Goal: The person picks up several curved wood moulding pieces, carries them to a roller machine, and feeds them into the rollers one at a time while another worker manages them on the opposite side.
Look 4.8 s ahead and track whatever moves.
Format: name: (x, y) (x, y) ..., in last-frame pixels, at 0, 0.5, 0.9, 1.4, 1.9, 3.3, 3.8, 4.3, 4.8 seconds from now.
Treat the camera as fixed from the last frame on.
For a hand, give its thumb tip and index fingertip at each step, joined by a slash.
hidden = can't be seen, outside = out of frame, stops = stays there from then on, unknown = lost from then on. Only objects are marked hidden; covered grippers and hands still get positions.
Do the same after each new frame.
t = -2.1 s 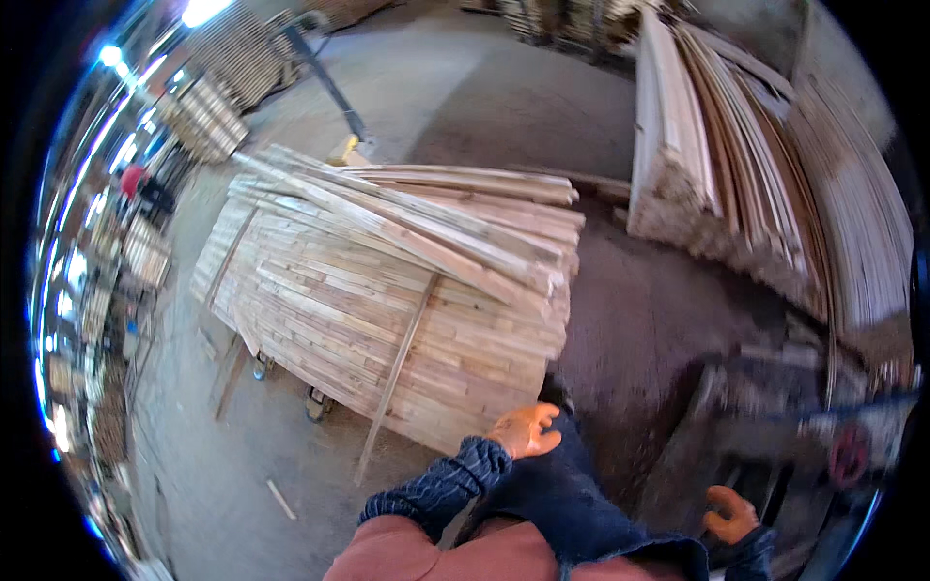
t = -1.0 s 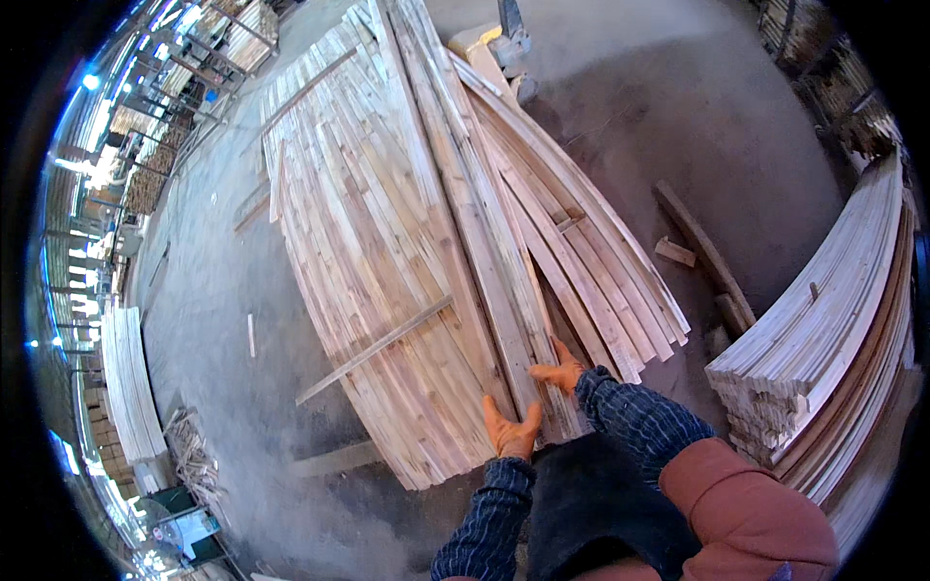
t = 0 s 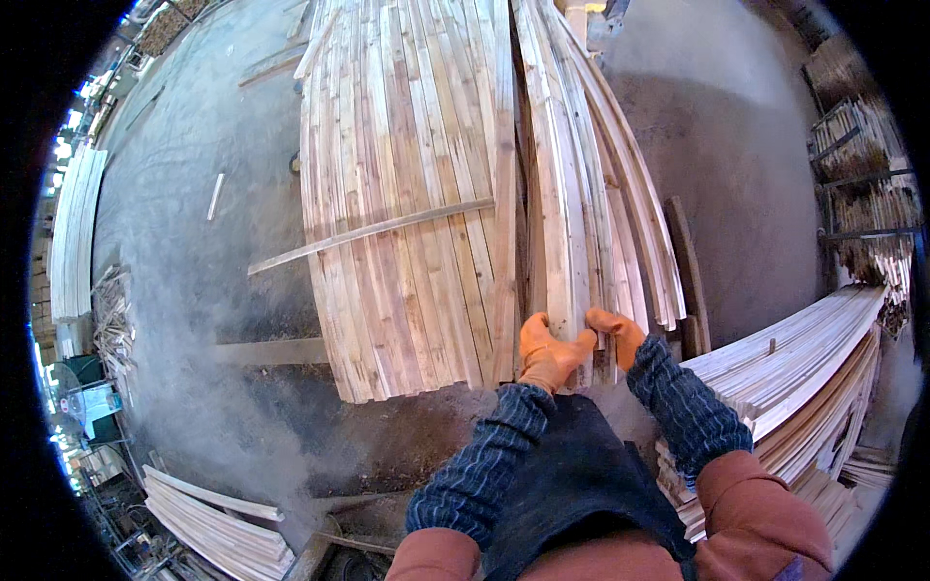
bundle of pale wood moulding strips: (564, 182) (559, 143) (552, 135) (565, 141) (574, 162) (565, 385) (461, 442) (417, 510) (341, 546)
left hand: (594, 332)/(559, 319) (599, 329)/(552, 290) (595, 317)/(575, 308) (584, 290)/(584, 287) (568, 224)/(586, 222) outside outside outside outside
right hand: (597, 311)/(582, 321) (582, 293)/(599, 272) (596, 307)/(596, 271) (610, 282)/(579, 291) (619, 289)/(613, 273) (608, 277)/(493, 287) (458, 538)/(419, 494) (468, 205)/(413, 221) (244, 191)/(270, 175)

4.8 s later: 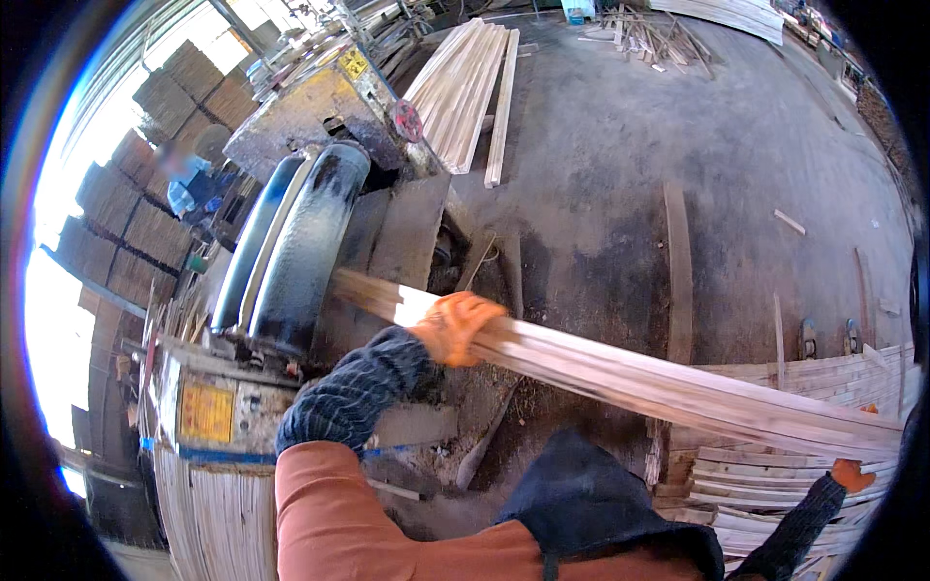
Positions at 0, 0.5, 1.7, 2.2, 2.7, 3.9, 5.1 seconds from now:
bundle of pale wood moulding strips: (639, 385) (682, 353) (707, 310) (728, 314) (736, 315) hidden hidden
bundle of pale wood moulding strips: hidden hidden (787, 534) (787, 534) (782, 539) (804, 547) (822, 521)
left hand: (477, 358)/(500, 310) (565, 357)/(584, 306) (658, 333)/(691, 283) (738, 388)/(764, 354) (713, 539)/(729, 504) (772, 536)/(774, 518) (757, 514)/(793, 475)
right hand: (873, 458)/(865, 435) (763, 386)/(746, 346) (655, 357)/(654, 340) (699, 528)/(689, 534) (684, 525)/(679, 519) (753, 535)/(752, 531) (765, 528)/(767, 487)

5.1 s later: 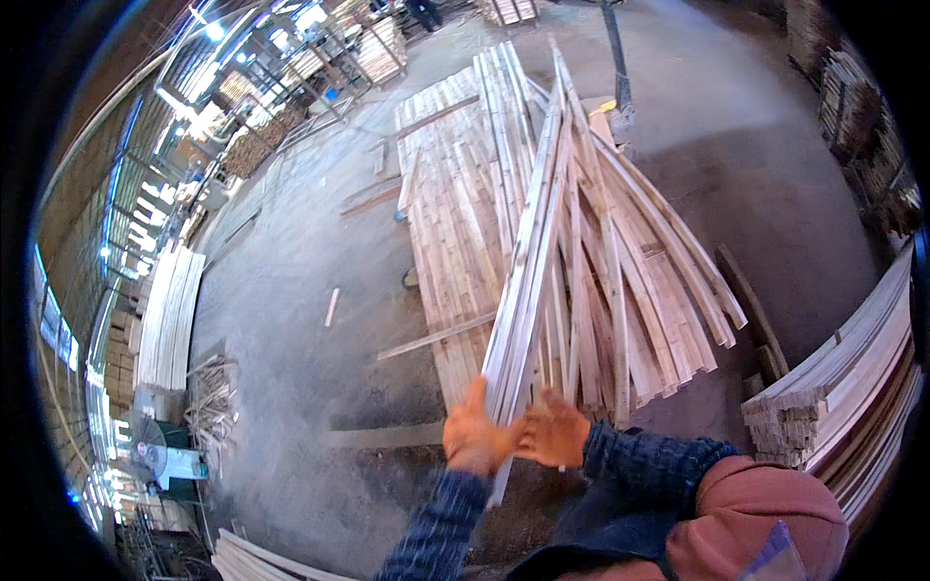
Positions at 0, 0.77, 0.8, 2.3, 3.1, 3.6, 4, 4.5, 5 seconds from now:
bundle of pale wood moulding strips: (526, 261) (472, 385) (474, 382) (440, 564) (445, 553) (413, 512) (425, 513) (420, 572) outside
bunch of long wood moulding strips: (596, 247) (596, 247) (596, 247) (596, 247) (596, 247) (596, 247) (596, 247) (596, 247) (574, 327)
left hand: (523, 429)/(477, 387) outside/(392, 568) outside/(390, 573) outside outside (433, 567)/(385, 554) outside (414, 569)/(378, 560) (505, 504)/(481, 488)
right hand: (546, 384)/(504, 403) (489, 419)/(450, 435) (492, 413)/(455, 432) (418, 353)/(397, 365) (424, 414)/(414, 423) (413, 508)/(410, 522) (415, 466)/(411, 473) (470, 519)/(465, 526) (559, 491)/(577, 471)

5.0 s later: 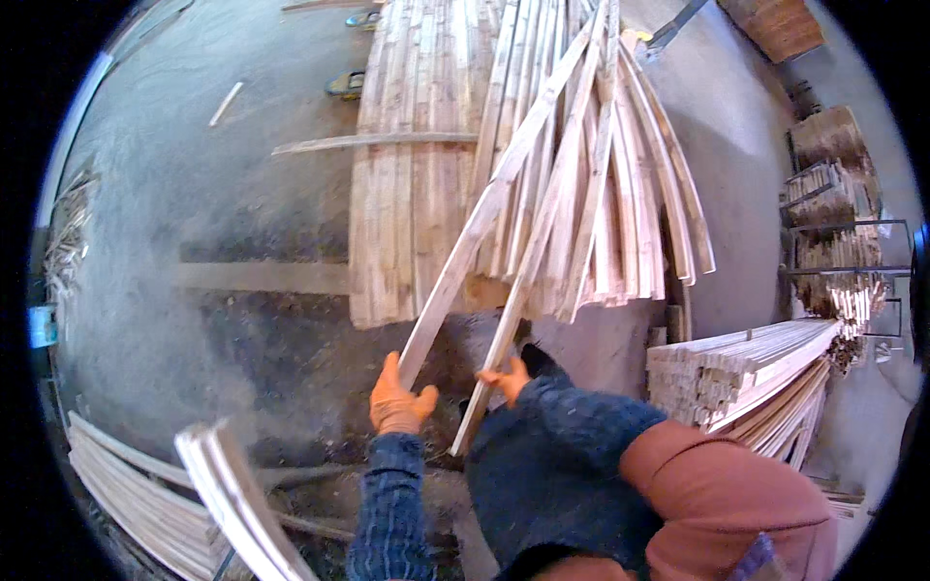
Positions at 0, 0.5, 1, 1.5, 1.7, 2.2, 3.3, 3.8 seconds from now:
bunch of long wood moulding strips: (526, 196) (582, 166) (620, 146) (626, 152) (624, 161) (627, 157) (649, 133) (645, 98)
left hand: (429, 390)/(393, 361) (522, 372)/(518, 366) (594, 335)/(579, 335) (626, 301)/(597, 288) (632, 306)/(593, 289) (574, 257)/(559, 229) (650, 238)/(607, 189) (651, 169)/(593, 149)
right hand: (481, 381)/(498, 361) (544, 300)/(546, 291) (601, 266)/(614, 263) (615, 268)/(626, 256) (639, 254)/(622, 248) (632, 238)/(600, 238) (659, 199)/(624, 186) (610, 204)/(606, 186)

